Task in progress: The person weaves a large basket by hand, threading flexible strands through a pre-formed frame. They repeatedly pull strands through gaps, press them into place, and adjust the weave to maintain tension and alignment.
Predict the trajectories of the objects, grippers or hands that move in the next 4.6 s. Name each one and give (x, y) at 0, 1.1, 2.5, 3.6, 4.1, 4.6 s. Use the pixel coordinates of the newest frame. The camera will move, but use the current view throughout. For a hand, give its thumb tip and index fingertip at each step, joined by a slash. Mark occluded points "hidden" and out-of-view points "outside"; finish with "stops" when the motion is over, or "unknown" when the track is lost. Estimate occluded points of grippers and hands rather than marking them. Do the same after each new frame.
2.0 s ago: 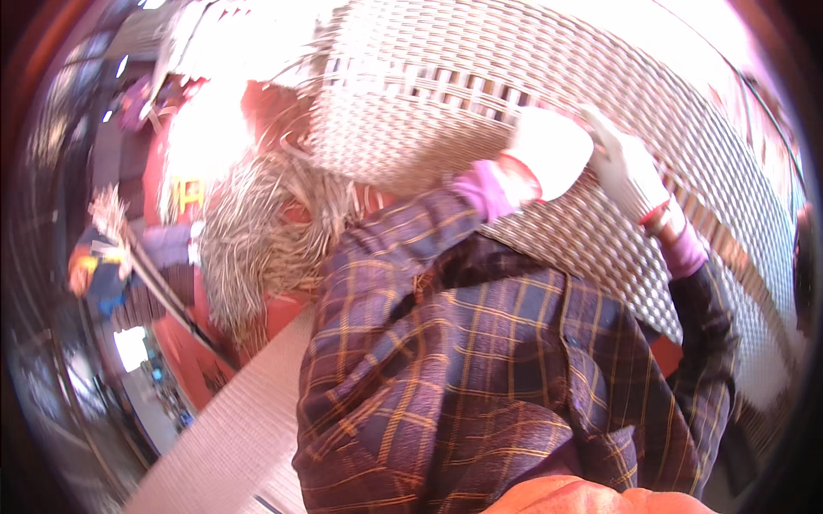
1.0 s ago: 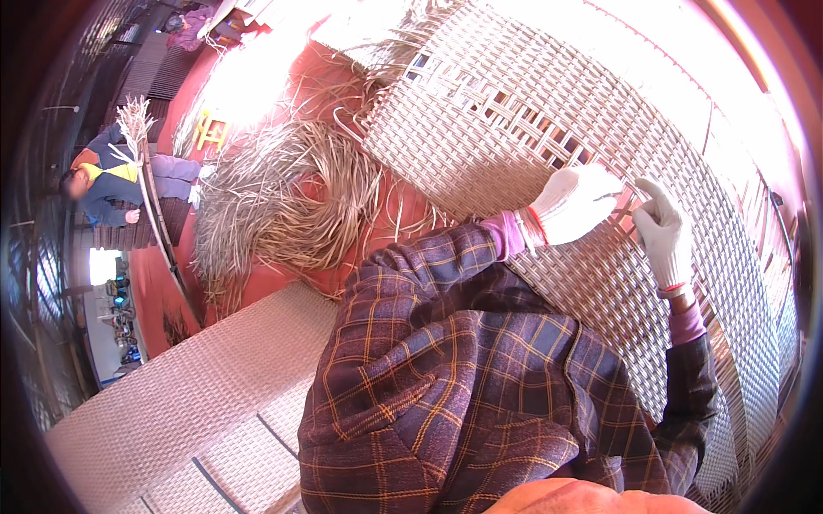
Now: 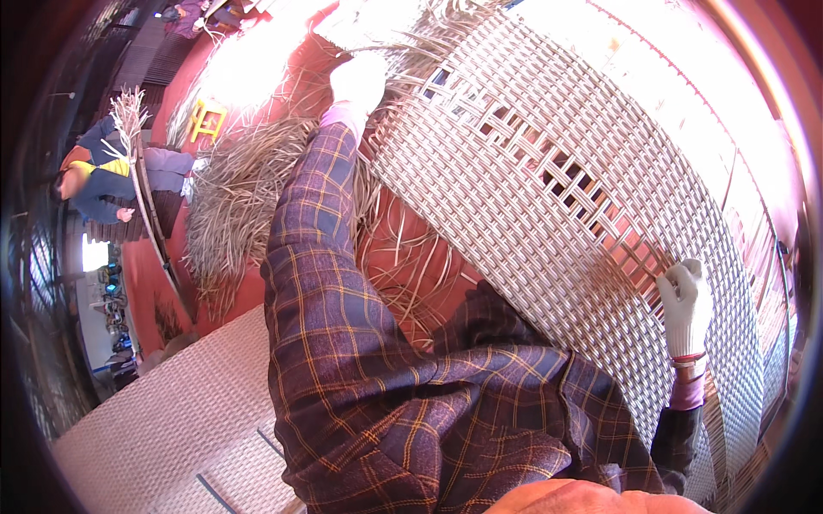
thin beige weaving strand: (527, 154) (639, 269) (659, 276) (644, 270) (671, 337) (660, 290)
left hand: (371, 69)/(369, 70) (628, 235)/(653, 234) (650, 282)/(653, 271) (637, 275)/(637, 269) (664, 326)/(672, 317) (650, 294)/(646, 288)
right hand: (667, 281)/(671, 283) (653, 289)/(658, 286) (666, 288)/(657, 279) (637, 278)/(635, 285) (676, 340)/(667, 343) (653, 306)/(650, 290)

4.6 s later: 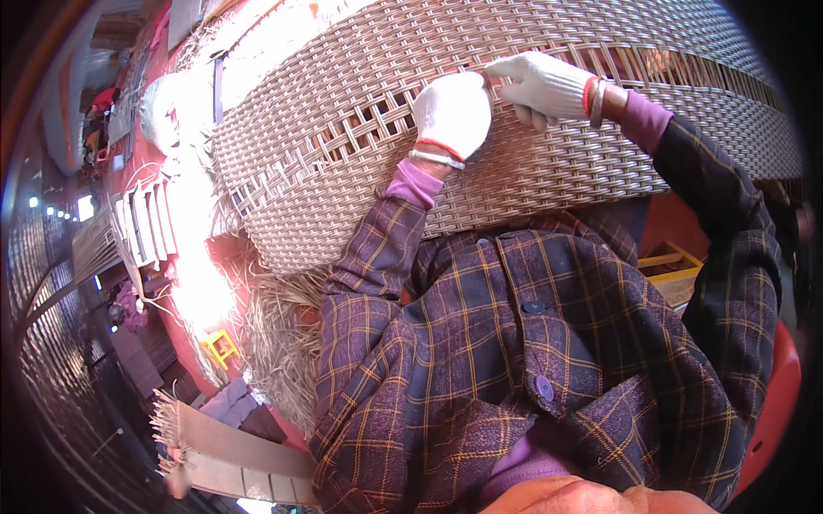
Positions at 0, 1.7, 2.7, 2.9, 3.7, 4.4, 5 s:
thin beige weaving strand: (489, 77) (526, 71) (523, 68) (525, 65) (517, 64) (596, 61) (559, 59)
left hand: (486, 92)/(480, 94) (521, 76)/(523, 66) (513, 93)/(504, 90) (519, 98)/(516, 86) (511, 79)/(509, 74) (578, 70)/(583, 59) (547, 88)/(538, 86)
right hand: (502, 94)/(489, 88) (540, 69)/(534, 66) (531, 71)/(517, 51) (537, 70)/(524, 49) (533, 79)/(505, 48) (616, 55)/(598, 32) (572, 72)/(556, 42)

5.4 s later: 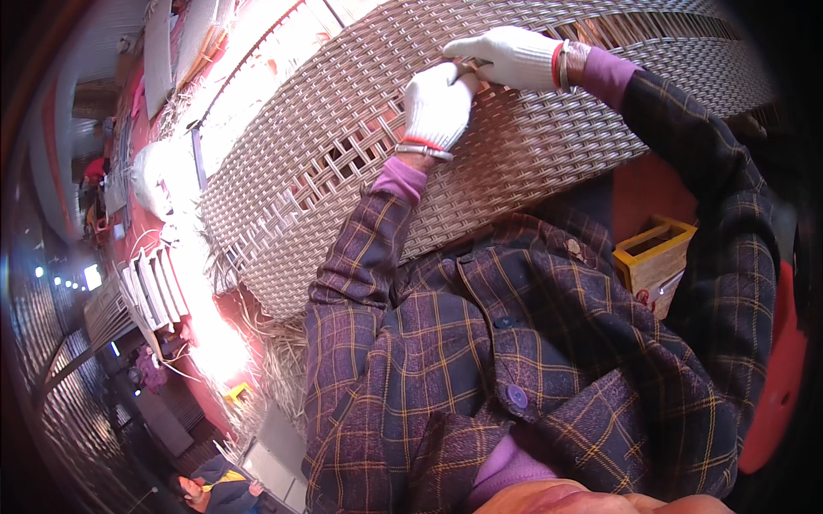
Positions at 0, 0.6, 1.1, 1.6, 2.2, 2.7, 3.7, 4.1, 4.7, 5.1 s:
thin beige weaving strand: (468, 67) (501, 39) (523, 53) (498, 50) (528, 27) (533, 48) (566, 23) (577, 34) (583, 38) (596, 17)
left hand: (467, 77)/(466, 70) (502, 55)/(499, 52) (515, 67)/(508, 64) (494, 65)/(490, 51) (532, 39)/(528, 42) (533, 46)/(523, 50) (557, 33)/(552, 31) (567, 47)/(560, 42) (561, 59)/(562, 41) (585, 24)/(578, 23)
right hand: (477, 65)/(448, 51) (534, 34)/(522, 18) (521, 53)/(498, 32) (511, 47)/(491, 27) (562, 26)/(551, 9) (541, 49)/(514, 21) (593, 22)/outside (577, 33)/(558, 10) (604, 14)/(597, 3) (614, 18)/outside

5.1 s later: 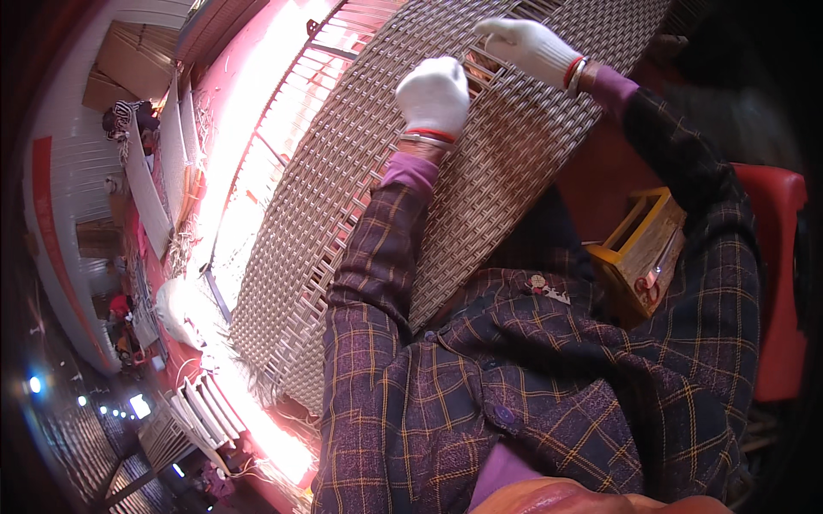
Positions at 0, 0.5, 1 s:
left hand: (464, 68)/(460, 69) (470, 69)/(466, 77) (477, 85)/(467, 66)
right hand: (485, 44)/(470, 29) (476, 66)/(448, 50) (471, 46)/(468, 36)

